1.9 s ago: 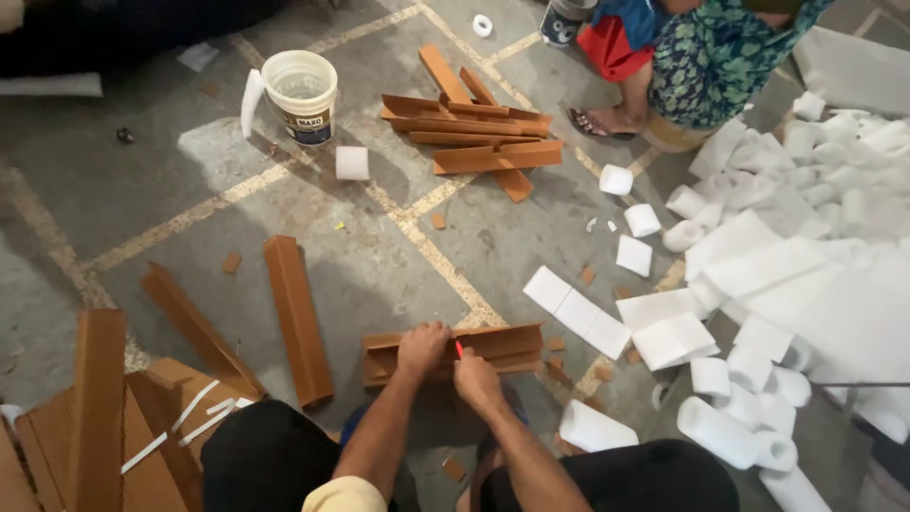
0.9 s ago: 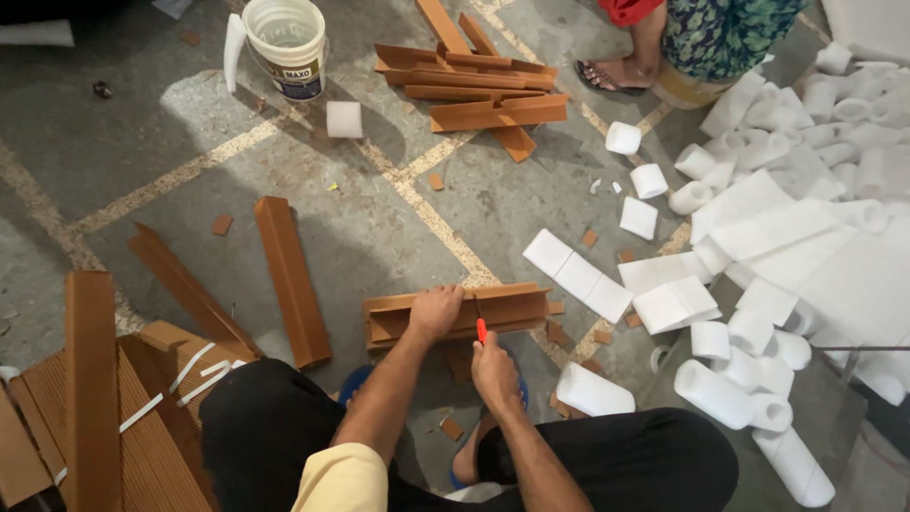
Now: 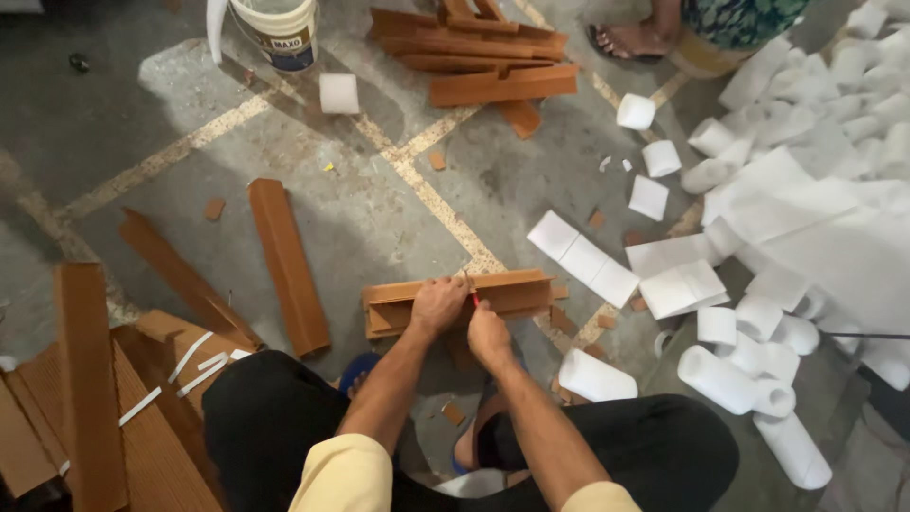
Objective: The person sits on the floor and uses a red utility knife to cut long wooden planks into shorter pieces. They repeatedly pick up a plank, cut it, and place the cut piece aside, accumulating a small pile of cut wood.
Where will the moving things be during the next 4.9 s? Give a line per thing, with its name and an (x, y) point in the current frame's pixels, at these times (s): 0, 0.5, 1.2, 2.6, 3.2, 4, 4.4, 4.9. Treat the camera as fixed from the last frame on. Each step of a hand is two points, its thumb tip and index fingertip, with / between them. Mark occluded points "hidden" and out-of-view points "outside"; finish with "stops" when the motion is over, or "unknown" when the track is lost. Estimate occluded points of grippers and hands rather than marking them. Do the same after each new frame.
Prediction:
red utility knife: (473, 300) (454, 380) (444, 379) stops
notched brown angle template: (459, 306) (461, 313) (462, 308) (476, 320) (476, 320) (464, 311) (462, 298) (584, 239)
brown angled plank: (459, 290) (459, 301) (462, 293) (518, 269) (442, 226) (462, 100) stops
brown angled plank: (289, 266) (289, 266) (289, 266) (289, 266) (289, 266) (289, 256) (351, 179) (498, 232)
left hand: (460, 294)/(463, 284) (458, 297)/(460, 288) (447, 316)/(454, 299) (504, 268)/(506, 267) (429, 226)/(429, 230) (321, 310)/(278, 308) (351, 262)/(343, 234) (460, 287)/(482, 264)
right hand: (480, 314)/(483, 313) (455, 382)/(458, 379) (476, 290)/(469, 284) (514, 275)/(513, 268) (462, 302)/(464, 289) (499, 306)/(500, 277) (519, 303)/(510, 289) (558, 272)/(567, 261)

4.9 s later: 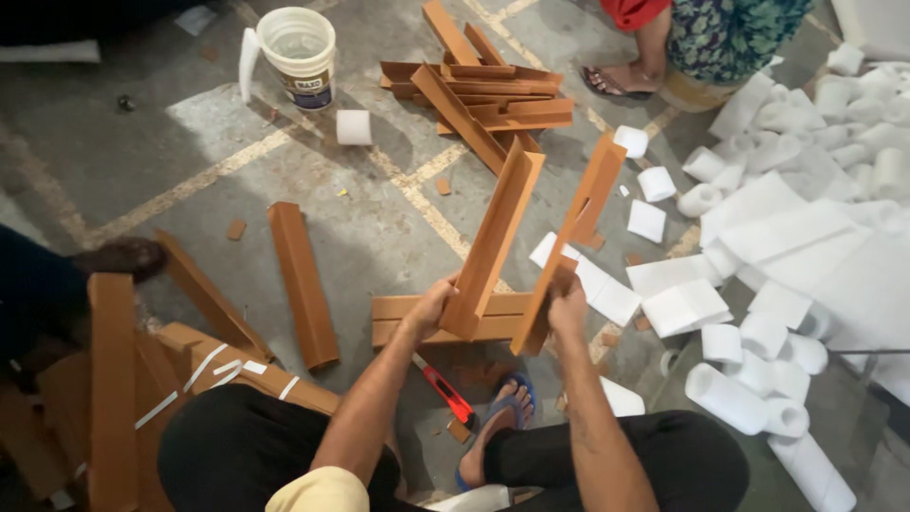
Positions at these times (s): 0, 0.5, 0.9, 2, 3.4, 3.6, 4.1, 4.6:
red utility knife: (446, 391) (446, 391) (446, 391) (446, 391) (446, 391) (446, 391) (442, 379) (497, 325)
notched brown angle template: (572, 245) (497, 261) (457, 312) (457, 309) (465, 315) stops
brown angled plank: (492, 242) (453, 307) (439, 301) (458, 298) stops
left hand: (456, 293)/(478, 273) (409, 297)/(420, 296) (365, 295)/(375, 285) (373, 303)/(375, 293) (436, 320)/(442, 293) (447, 298)/(449, 297) stops
right hand: (550, 280)/(559, 271) (533, 292)/(536, 276) (507, 310)/(499, 300) (423, 346)/(422, 333) (540, 310)/(548, 300) (524, 322)/(535, 315) (455, 398)/(458, 378) (503, 346)/(505, 326)

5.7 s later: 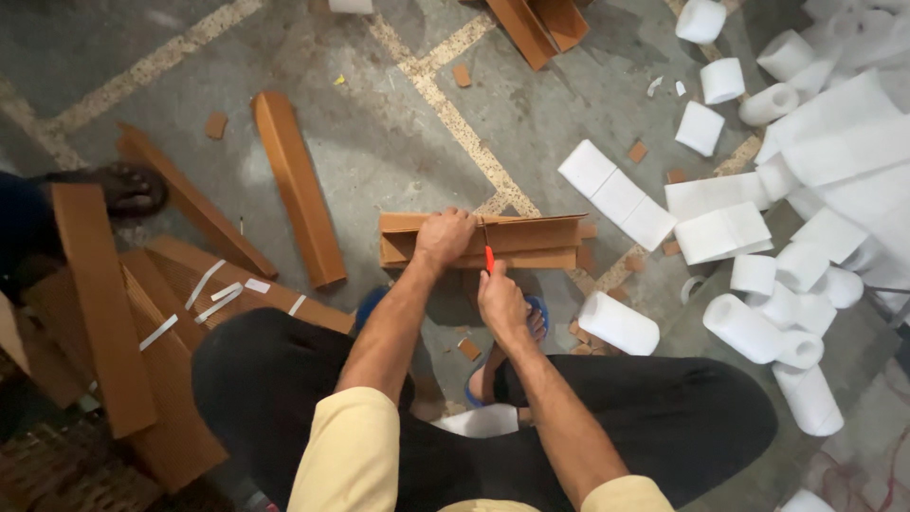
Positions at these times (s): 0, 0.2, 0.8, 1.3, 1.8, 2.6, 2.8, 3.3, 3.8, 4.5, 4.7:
red utility knife: (489, 259) (487, 247) (501, 275) (506, 265) (504, 262) (500, 240) (489, 301) (478, 300) stops
notched brown angle template: (481, 240) (481, 237) (478, 247) (480, 247) (481, 245) (480, 241) (476, 243) (488, 256) (487, 251) (486, 299) (486, 299)
brown angled plank: (481, 223) (481, 219) (479, 230) (480, 229) (481, 227) (480, 223) (477, 225) (490, 235) (487, 228) (601, 182) (616, 232)
left hand: (466, 229)/(467, 225) (469, 229)/(471, 219) (464, 229)/(471, 222) (478, 228)/(478, 226) (478, 230)/(481, 228) (478, 229)/(477, 228) (478, 225)/(480, 222) (458, 261)/(474, 230) (466, 255)/(473, 241) (558, 230)/(564, 207) (581, 246)/(576, 231)
right hand: (482, 273)/(497, 272) (483, 261)/(495, 261) (496, 283)/(509, 279) (499, 277)/(515, 274) (498, 275)/(515, 268) (495, 255)/(505, 258) (490, 315)/(499, 305) (493, 260)/(496, 246) (499, 227)/(493, 229) (593, 217)/(591, 204) (592, 229)/(594, 222)

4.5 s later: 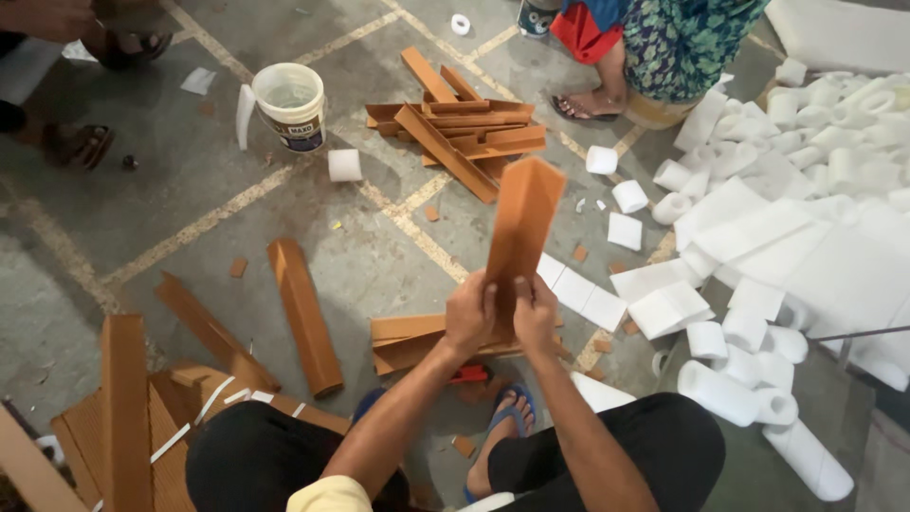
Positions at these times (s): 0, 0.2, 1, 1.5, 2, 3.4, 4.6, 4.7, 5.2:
notched brown angle template: (444, 348) (444, 348) (444, 348) (468, 335) (455, 328) (439, 343) (516, 255) (513, 255) (453, 265)
brown angled plank: (518, 253) (544, 293) (529, 289) (455, 263) (435, 164) (440, 90) stops
brown angled plank: (304, 316) (304, 316) (304, 316) (304, 316) (304, 316) (291, 315) (490, 255) (492, 254) (436, 265)
left hand: (493, 291)/(494, 273) (511, 298)/(506, 289) (512, 282)/(515, 280) (445, 264)/(448, 261) (386, 253)/(381, 248) (311, 332)/(285, 350) (469, 304)/(496, 307) (473, 304)/(497, 312) (468, 299)/(473, 288)
right hand: (519, 279)/(517, 272) (524, 291)/(525, 287) (529, 294)/(521, 291) (485, 350)/(473, 329) (494, 237)/(499, 232) (487, 340)/(483, 332) (511, 287)/(509, 285) (510, 291)/(507, 289) (485, 312)/(490, 289)

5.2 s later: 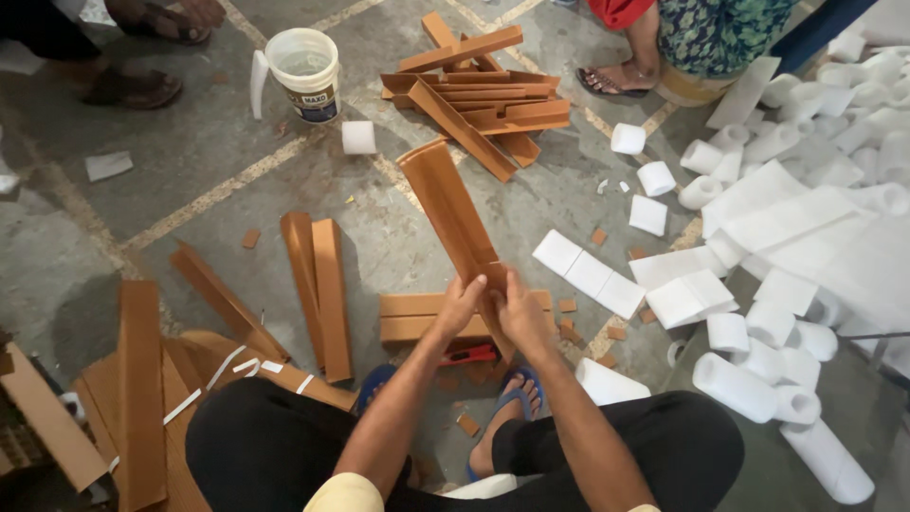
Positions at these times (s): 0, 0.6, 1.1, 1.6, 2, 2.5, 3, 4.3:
red utility knife: (468, 354) (468, 354) (468, 354) (468, 354) (459, 349) (456, 370) (469, 315) (463, 303)
notched brown angle template: (466, 242) (448, 317) (455, 312) (456, 322) (460, 311) (460, 310) (457, 314) (461, 305)
brown angled plank: (449, 242) (447, 301) (456, 298) (457, 307) (459, 297) (460, 297) (455, 297) (460, 289)
left hand: (482, 277)/(487, 267) (368, 309)/(366, 293) (368, 306)/(364, 299) (371, 314)/(365, 307) (444, 303)/(440, 285) (437, 304)/(438, 303) (440, 299)/(441, 298) (450, 290)/(449, 287)
right hand: (498, 292)/(505, 268) (493, 304)/(484, 292) (534, 311)/(546, 298) (529, 311)/(544, 297) (468, 373)/(472, 359) (474, 378)/(467, 368) (468, 330)/(477, 315) (463, 316)/(473, 315)

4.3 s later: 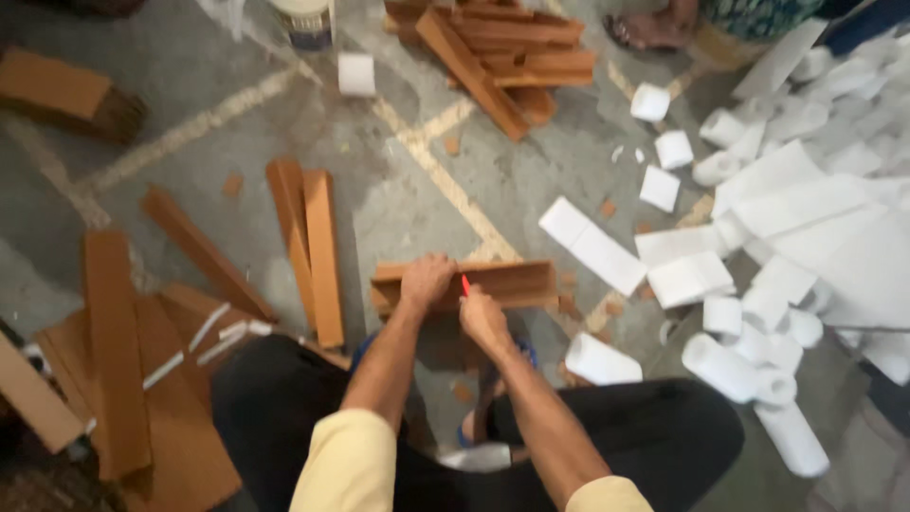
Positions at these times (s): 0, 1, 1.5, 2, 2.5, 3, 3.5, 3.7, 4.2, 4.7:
red utility knife: (466, 286) (479, 298) (466, 277) (444, 365) (458, 353) stops
notched brown angle template: (464, 287) (460, 287) (455, 288) (458, 300) (465, 302) (466, 309) (449, 312) stops
brown angled plank: (464, 270) (460, 272) (455, 271) (458, 282) (465, 282) (474, 237) (531, 264) (511, 265) (499, 265) (442, 211)
left hand: (451, 268)/(450, 266) (452, 276)/(454, 273) (453, 280)/(453, 273) (451, 279)/(456, 268) (437, 311)/(448, 283) (457, 298)/(458, 280) (516, 271)/(517, 267) (517, 262)/(527, 267) (505, 242)/(507, 246) (431, 207)/(432, 200)
right hand: (463, 297)/(473, 296) (473, 313)/(486, 312) (469, 294)/(474, 291) (451, 372)/(457, 363) (467, 282)/(465, 275) (504, 242)/(496, 233) (531, 279)/(535, 270) (538, 271)/(533, 267) (531, 260)/(519, 267) (477, 278)/(487, 260)

